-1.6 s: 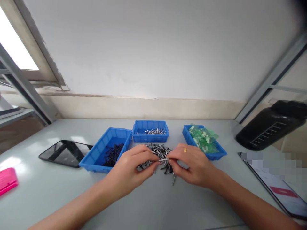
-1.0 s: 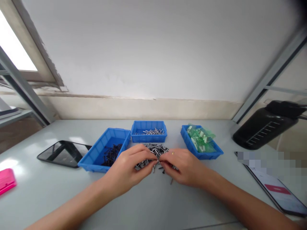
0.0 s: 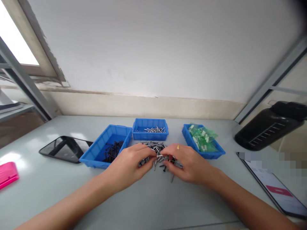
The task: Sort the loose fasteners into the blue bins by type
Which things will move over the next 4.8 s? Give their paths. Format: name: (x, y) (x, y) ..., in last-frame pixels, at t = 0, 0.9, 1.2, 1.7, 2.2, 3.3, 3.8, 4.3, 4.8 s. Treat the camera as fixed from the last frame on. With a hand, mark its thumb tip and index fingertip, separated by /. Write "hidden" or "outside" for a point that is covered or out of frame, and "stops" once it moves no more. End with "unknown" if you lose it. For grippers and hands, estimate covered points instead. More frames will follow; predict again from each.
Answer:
left hand: (154, 160)/(156, 161) (153, 158)/(156, 150) (155, 172)/(154, 173) (155, 176)/(152, 178) (154, 173)/(154, 175) (156, 167)/(157, 164) (154, 162)/(154, 164) (155, 161)/(156, 160) (157, 166)/(157, 167)
right hand: (166, 162)/(161, 157) (168, 153)/(162, 147) (171, 145)/(165, 134) (168, 147)/(163, 130) (167, 156)/(162, 155) (166, 163)/(164, 164) (166, 162)/(163, 160) (165, 162)/(164, 160) (165, 166)/(163, 165)

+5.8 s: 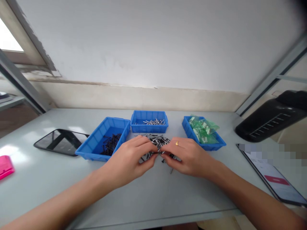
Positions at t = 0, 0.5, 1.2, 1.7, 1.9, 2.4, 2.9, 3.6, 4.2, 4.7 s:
black screw: (159, 152) (161, 152) (160, 153) (161, 152) (161, 158) (159, 153) (159, 153) (160, 151) (160, 157) (159, 152)
left hand: (155, 156)/(158, 155) (156, 155)/(160, 154) (156, 157)/(159, 156) (157, 157)/(160, 156) (159, 162)/(159, 162) (155, 156)/(158, 156) (154, 154)/(158, 155) (154, 154)/(158, 153) (157, 159)/(158, 162) (154, 154)/(157, 153)
right hand: (165, 156)/(163, 155) (167, 157)/(164, 153) (162, 159)/(163, 157) (166, 157)/(164, 154) (165, 162)/(164, 159) (164, 157)/(163, 157) (164, 157)/(164, 157) (166, 153)/(163, 152) (166, 160)/(161, 155) (164, 156)/(163, 155)

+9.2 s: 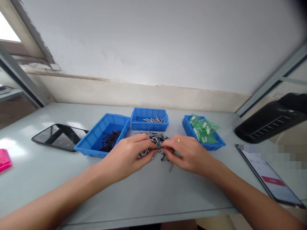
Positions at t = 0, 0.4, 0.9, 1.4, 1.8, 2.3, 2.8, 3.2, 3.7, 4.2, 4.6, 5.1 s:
black screw: (159, 148) (160, 150) (159, 147) (159, 156) (157, 163) (160, 160) (160, 159) (120, 119) hidden hidden hidden hidden
black screw: hidden hidden hidden hidden hidden hidden hidden hidden hidden (158, 151) (159, 160) (159, 162)
left hand: (154, 152)/(157, 153) (155, 153)/(160, 151) (153, 149)/(157, 148) (155, 158)/(157, 160) (155, 160)/(160, 163) (156, 161)/(157, 165) (156, 159)/(157, 162) (117, 122)/(114, 128) (125, 129)/(126, 128) (154, 154)/(157, 146) (156, 164)/(156, 164) (156, 162)/(156, 162)
right hand: (165, 151)/(162, 149) (162, 154)/(161, 152) (163, 153)/(162, 149) (164, 162)/(160, 157) (161, 167)/(159, 164) (163, 164)/(162, 159) (163, 163)/(161, 157) (164, 148)/(161, 141) (165, 160)/(161, 162) (165, 154)/(161, 153) (164, 163)/(161, 161) (163, 167)/(161, 164)

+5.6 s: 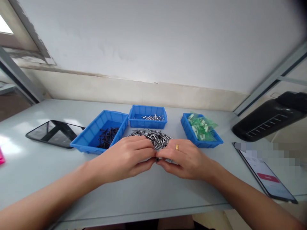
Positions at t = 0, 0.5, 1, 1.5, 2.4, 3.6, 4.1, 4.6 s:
black screw: (156, 159) (156, 159) (158, 160) (157, 147) (157, 154) (157, 148) (157, 149) (156, 152)
left hand: (155, 161)/(151, 163) (155, 161)/(153, 161) (155, 162)/(153, 162) (151, 151)/(154, 149) (153, 157)/(151, 159) (151, 150)/(154, 151) (151, 151)/(153, 151) (151, 154)/(150, 158)
right hand: (160, 163)/(158, 159) (161, 161)/(158, 159) (162, 164)/(159, 161) (162, 152)/(160, 149) (161, 158)/(158, 155) (161, 153)/(163, 154) (162, 153)/(162, 153) (162, 155)/(159, 153)

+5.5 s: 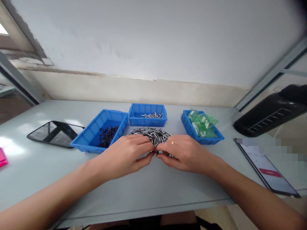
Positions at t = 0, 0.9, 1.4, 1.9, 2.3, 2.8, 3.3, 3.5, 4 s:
black screw: (156, 153) (156, 153) (157, 152) (157, 150) (157, 150) (157, 153) (157, 144) (157, 146) (157, 148)
left hand: (151, 155)/(148, 158) (151, 154)/(147, 158) (152, 154)/(149, 157) (152, 153)/(153, 154) (151, 152)/(150, 154) (151, 154)/(150, 157) (150, 147)/(153, 146) (151, 150)/(153, 148) (151, 152)/(155, 150)
right hand: (160, 156)/(160, 154) (160, 156)/(158, 153) (161, 156)/(159, 152) (161, 155)/(160, 151) (161, 154)/(160, 151) (163, 156)/(158, 153) (163, 147)/(161, 145) (161, 150)/(162, 151) (161, 151)/(162, 152)

